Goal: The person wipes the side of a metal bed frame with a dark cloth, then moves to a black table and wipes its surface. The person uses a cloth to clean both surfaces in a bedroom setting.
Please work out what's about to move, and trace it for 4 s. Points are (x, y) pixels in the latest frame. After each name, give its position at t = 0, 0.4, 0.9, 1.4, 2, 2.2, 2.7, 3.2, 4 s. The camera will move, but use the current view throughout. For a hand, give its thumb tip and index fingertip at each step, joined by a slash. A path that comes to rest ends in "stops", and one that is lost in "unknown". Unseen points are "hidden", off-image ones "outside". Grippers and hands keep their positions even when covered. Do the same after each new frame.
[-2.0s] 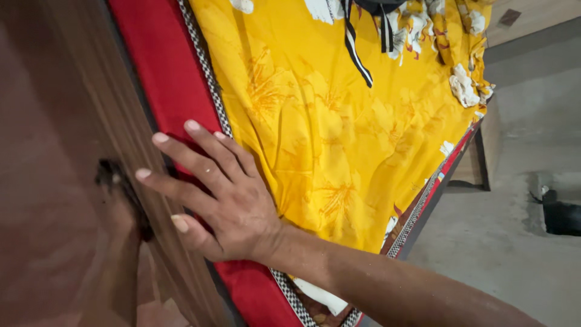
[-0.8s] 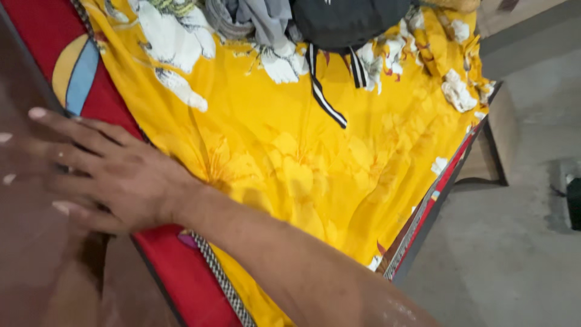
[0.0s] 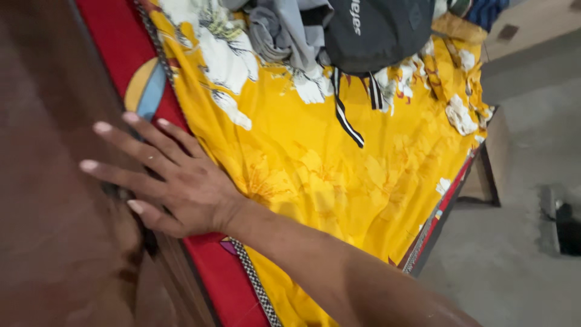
dark grey checked cloth: (136, 221) (167, 202) (165, 257) (141, 221) (104, 165) (98, 182) (100, 186) (64, 118) (110, 177)
left hand: (138, 177)/(125, 144) (153, 174)/(139, 150) (154, 215)/(151, 204) unknown
right hand: (140, 195)/(99, 161) (159, 198)/(127, 160) (153, 196)/(128, 159) (136, 230)/(106, 187) (118, 257)/(89, 208) (108, 267)/(84, 213) (89, 228)/(69, 162) (71, 168)/(68, 104) (93, 185)/(79, 120)

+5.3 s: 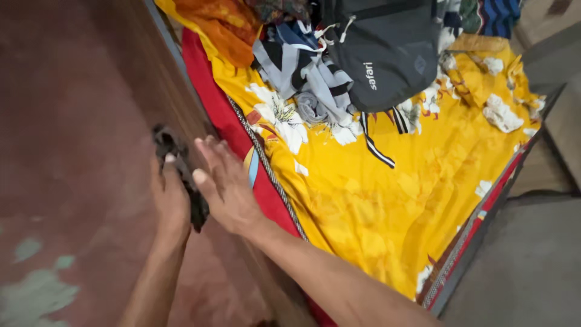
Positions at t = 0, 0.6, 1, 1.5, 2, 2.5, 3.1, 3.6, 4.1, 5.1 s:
dark grey checked cloth: (182, 174) outside hidden hidden hidden hidden hidden hidden hidden hidden
right hand: (202, 178)/(204, 146) outside unknown

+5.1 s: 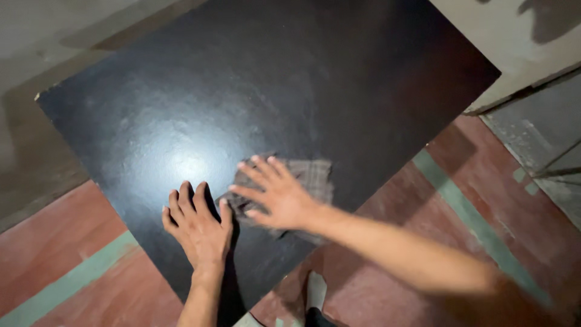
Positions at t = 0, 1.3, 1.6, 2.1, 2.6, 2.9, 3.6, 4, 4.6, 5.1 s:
dark grey checked cloth: (289, 194) (274, 218) (232, 250) (255, 217) (301, 196) (243, 239) (286, 205) (227, 226) (224, 239) (201, 226)
left hand: (221, 201)/(201, 184) (197, 242)/(176, 211) (193, 233)/(167, 207) (199, 234)/(178, 206) (203, 237)/(183, 210) (205, 236)/(181, 209) (228, 229)/(206, 200) (194, 240)/(167, 216) (153, 236)/(137, 217) (149, 235)/(127, 215)
right hand: (250, 204)/(237, 177) (234, 221)/(233, 190) (188, 266)/(182, 227) (213, 217)/(222, 183) (260, 183)/(274, 156) (212, 266)/(208, 242) (249, 212)/(246, 182) (205, 247)/(186, 224) (201, 267)/(187, 245) (173, 262)/(163, 242)

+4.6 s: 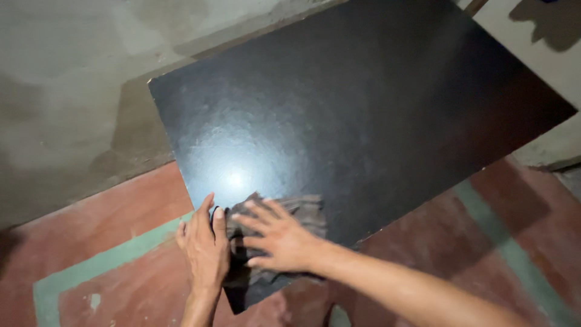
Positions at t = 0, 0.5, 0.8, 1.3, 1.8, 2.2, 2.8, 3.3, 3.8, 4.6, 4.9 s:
dark grey checked cloth: (277, 231) (258, 216) (283, 178) (293, 208) (232, 193) (222, 190) (290, 155) (217, 170) (224, 134) (234, 145) (166, 144)
left hand: (222, 214)/(210, 196) (219, 212)/(202, 193) (225, 209)/(210, 187) (226, 208)/(208, 184) (200, 206)/(182, 183) (202, 201)/(182, 180) (201, 195)/(177, 175) (186, 201)/(158, 182) (196, 205)/(172, 189) (189, 208)/(153, 195) (193, 207)/(149, 194)
right hand: (254, 253)/(245, 231) (230, 244)/(224, 224) (251, 186)/(250, 163) (260, 218)/(253, 198) (204, 214)/(198, 192) (189, 220)/(178, 195) (256, 140)/(266, 120) (194, 191)/(181, 176) (193, 138)/(194, 115) (200, 147)/(199, 123) (136, 160)/(125, 140)

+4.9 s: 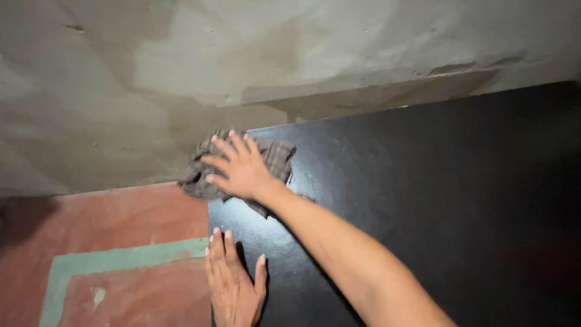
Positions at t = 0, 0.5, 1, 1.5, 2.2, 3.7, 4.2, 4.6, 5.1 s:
dark grey checked cloth: (243, 169) (267, 229) (274, 229) (366, 231) (376, 274) (480, 278) (531, 287) (535, 310) (545, 308)
left hand: (262, 256)/(224, 232) (249, 259)/(202, 237) (263, 285)/(227, 251) (326, 299)/(291, 268) (360, 309)/(325, 278) (383, 312)/(355, 279) (431, 326)/(408, 288) (497, 317)/(472, 273) (512, 310)/(477, 265)
right hand: (210, 179)/(206, 155) (242, 254)/(227, 233) (249, 238)/(247, 211) (333, 225)/(339, 201) (351, 282)/(345, 257) (441, 264)/(448, 240) (487, 271)/(495, 247) (501, 314)/(502, 278) (512, 319)/(503, 283)

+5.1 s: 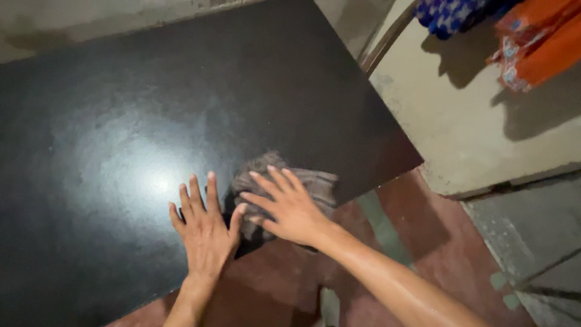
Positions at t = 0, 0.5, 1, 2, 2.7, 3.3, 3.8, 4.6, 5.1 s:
dark grey checked cloth: (283, 198) (285, 190) (291, 176) (344, 154) (314, 170) (305, 155) (323, 124) (281, 183) (288, 139)
left hand: (243, 205)/(210, 175) (267, 204)/(237, 173) (276, 211)/(243, 178) (297, 197)/(268, 161) (297, 187)/(261, 154) (290, 184)/(254, 155) (284, 181)/(255, 152) (243, 163)/(215, 135) (236, 163)/(205, 138)
right hand: (258, 215)/(250, 187) (265, 212)/(255, 186) (273, 179)/(277, 151) (315, 157)/(323, 129) (293, 185)/(288, 152) (281, 153)/(283, 125) (298, 117)/(306, 92) (254, 192)/(255, 161) (256, 135)/(270, 104)

